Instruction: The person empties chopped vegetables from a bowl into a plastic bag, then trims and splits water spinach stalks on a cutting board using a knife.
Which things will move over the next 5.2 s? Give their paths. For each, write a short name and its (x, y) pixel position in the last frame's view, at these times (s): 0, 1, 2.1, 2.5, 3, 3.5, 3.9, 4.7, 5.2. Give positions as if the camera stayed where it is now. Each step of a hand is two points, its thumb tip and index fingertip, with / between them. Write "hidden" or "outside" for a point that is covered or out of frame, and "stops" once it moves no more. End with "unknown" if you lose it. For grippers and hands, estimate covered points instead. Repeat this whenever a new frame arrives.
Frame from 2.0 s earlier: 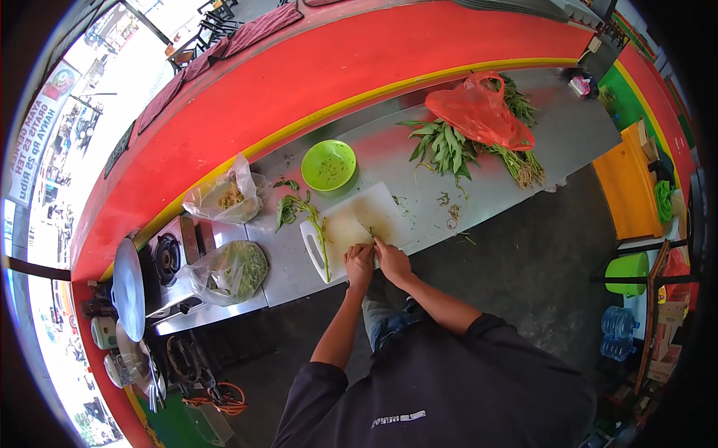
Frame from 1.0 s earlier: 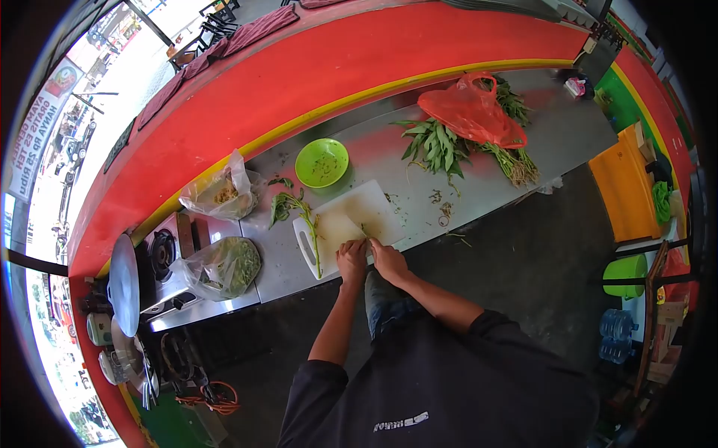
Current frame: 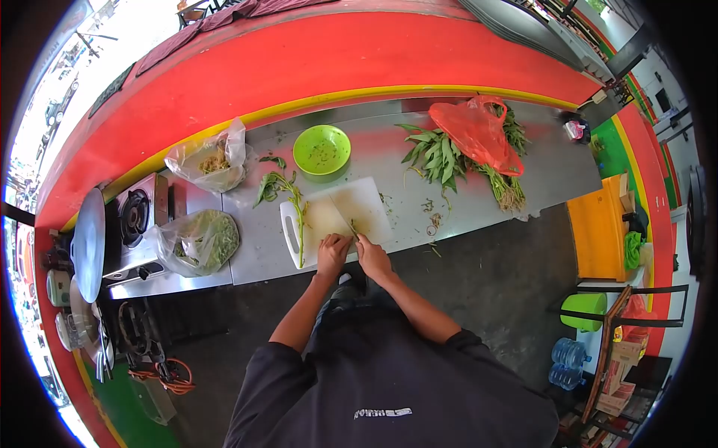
kitchen knife: (347, 223) (342, 219) (339, 223) (342, 228) (344, 219) (351, 229) (344, 232) (361, 228) (349, 230)
long leafy water spinach stalk: (298, 211) (298, 211) (298, 211) (298, 211) (298, 211) (298, 211) (298, 211) (307, 195) (294, 189)
left hand: (350, 244)/(350, 239) (348, 244)/(349, 239) (345, 245)/(345, 240) (345, 246)/(345, 241) (348, 252)/(349, 238) (345, 249)/(344, 237) (304, 254)/(297, 245) (318, 232)/(323, 228) (311, 243)/(306, 236)
right hand: (357, 244)/(360, 234) (353, 237)/(355, 230) (352, 241)/(354, 233) (354, 252)/(355, 243) (358, 237)/(360, 231) (366, 252)/(366, 246) (362, 255)/(362, 246) (374, 254)/(371, 245) (365, 258)/(361, 251)

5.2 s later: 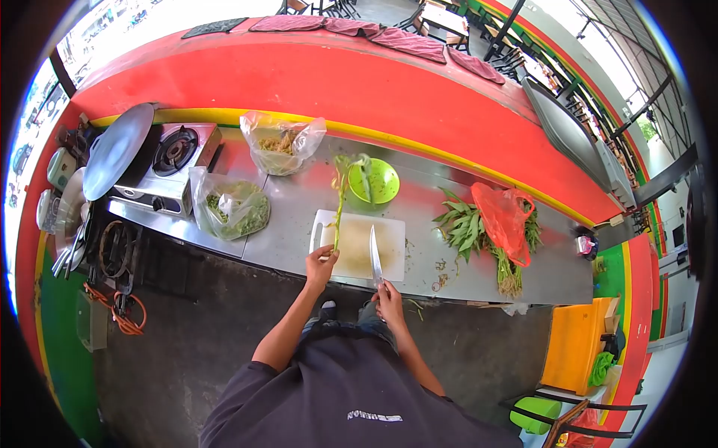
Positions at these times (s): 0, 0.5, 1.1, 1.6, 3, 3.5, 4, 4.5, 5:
kitchen knife: (375, 256) (347, 270) (343, 278) (342, 276) (343, 269) stops
long leafy water spinach stalk: (340, 202) (330, 218) (332, 222) (331, 221) (335, 219) (325, 219) (327, 227) stops
left hand: (338, 253)/(334, 246) (331, 269)/(324, 260) (332, 273)/(326, 263) (321, 265)/(322, 257) (325, 267)/(328, 264) (317, 267)/(315, 262) (320, 279)/(318, 272) (316, 281)/(316, 275) (309, 266)/(306, 261)
right hand: (379, 285)/(376, 279) (361, 296)/(356, 293) (356, 297)/(352, 295) (359, 295)/(354, 294) (357, 287)/(354, 292) stops

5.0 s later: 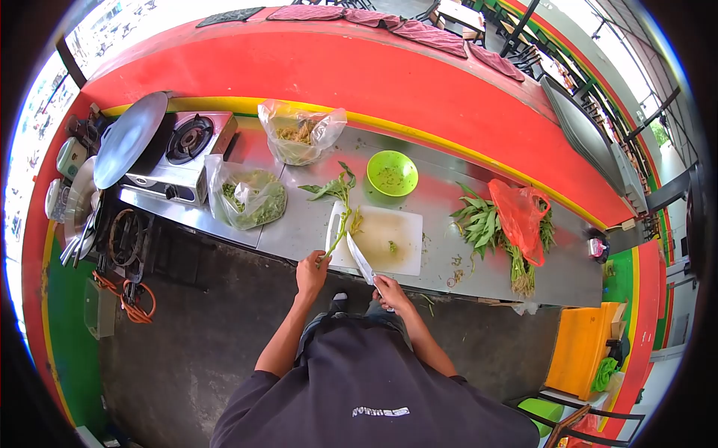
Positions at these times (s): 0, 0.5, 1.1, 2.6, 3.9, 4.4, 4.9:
left hand: (326, 258)/(322, 252) (333, 262)/(335, 264) (337, 268)/(337, 270) (337, 258)/(334, 260) (325, 267)/(322, 266) (325, 276)/(321, 274) (320, 276)/(322, 275)

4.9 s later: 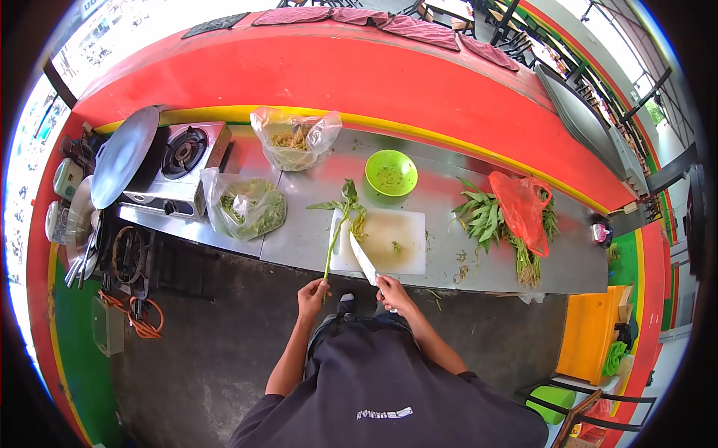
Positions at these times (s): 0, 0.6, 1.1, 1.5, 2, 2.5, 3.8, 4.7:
kitchen knife: (363, 260) (371, 257) (373, 249) (377, 231) (388, 243) (397, 252) (386, 243) (372, 255)
long leafy water spinach stalk: (339, 227) (332, 212) (336, 215) (322, 208) (309, 212) (305, 200) (305, 200) (334, 235)
left hand: (326, 282)/(327, 281) (324, 268)/(329, 266) (323, 272)/(328, 270) (315, 270)/(318, 266) (311, 263)/(313, 265) (350, 202)/(348, 198) (327, 238)/(317, 232) (337, 274)/(335, 271)
right hand: (376, 279)/(372, 282) (384, 280)/(378, 283) (384, 274)/(380, 277) (377, 256)/(380, 264) (385, 270)/(388, 278) (393, 279)/(395, 287) (386, 272)/(389, 280) (382, 283)/(378, 283)

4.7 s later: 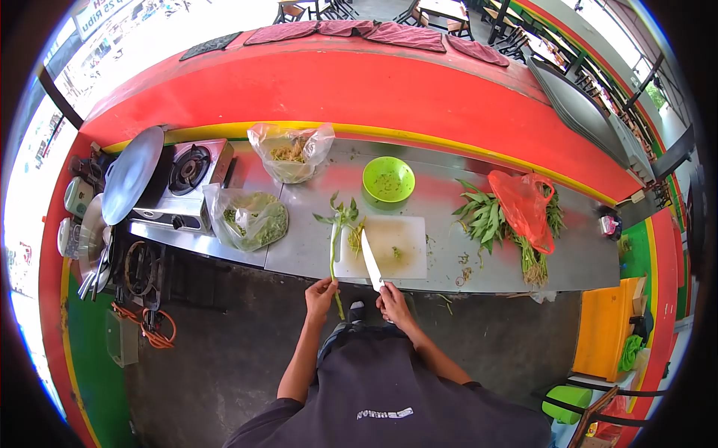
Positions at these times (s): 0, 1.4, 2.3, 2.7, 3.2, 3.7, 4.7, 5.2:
kitchen knife: (370, 261) (362, 270) (361, 269) (363, 269) (361, 270) (361, 272) (360, 273) (360, 266)
long leafy water spinach stalk: (333, 243) (344, 255) (339, 240) (345, 247) (346, 247) (346, 248) (346, 250) (339, 250)
left hand: (336, 281)/(335, 278) (343, 288)/(342, 287) (336, 284)/(331, 278) (339, 294)/(337, 289) (339, 295)/(338, 289) (339, 293)/(339, 288) (337, 295)/(337, 289) (333, 296)/(329, 290)

